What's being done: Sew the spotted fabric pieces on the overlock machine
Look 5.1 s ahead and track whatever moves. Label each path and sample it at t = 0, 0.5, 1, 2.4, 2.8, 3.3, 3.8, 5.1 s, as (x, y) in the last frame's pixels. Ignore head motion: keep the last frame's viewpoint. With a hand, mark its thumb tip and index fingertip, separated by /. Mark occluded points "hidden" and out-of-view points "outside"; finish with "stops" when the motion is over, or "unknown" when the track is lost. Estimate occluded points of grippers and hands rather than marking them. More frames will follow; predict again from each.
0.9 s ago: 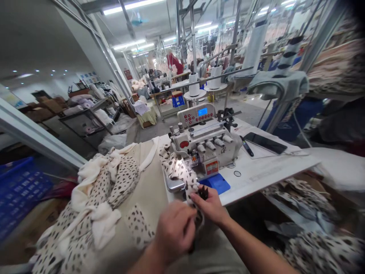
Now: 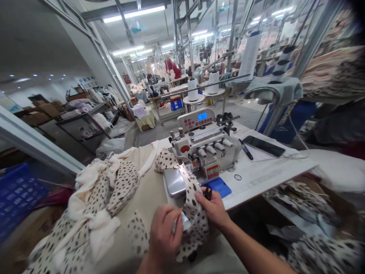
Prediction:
spotted fabric strip: (194, 201) (193, 203) (197, 204) (193, 208) (189, 200) (186, 177) (178, 175) (180, 171)
small black thread snips: (208, 193) (204, 197) (209, 196) (212, 211) (206, 193) stops
left hand: (177, 218)/(181, 213) (195, 249)/(201, 240) (212, 255)/(216, 244) (185, 219)/(180, 207) (182, 219)/(181, 211) (193, 197)/(197, 187) (196, 197)/(199, 190) (196, 197)/(200, 190)
right hand: (196, 193)/(193, 194) (196, 201)/(195, 203) (206, 210)/(201, 208) (206, 227)/(199, 217) (196, 192)/(197, 199) (197, 191)/(194, 197) (199, 190)/(196, 196) (199, 188)/(197, 196)

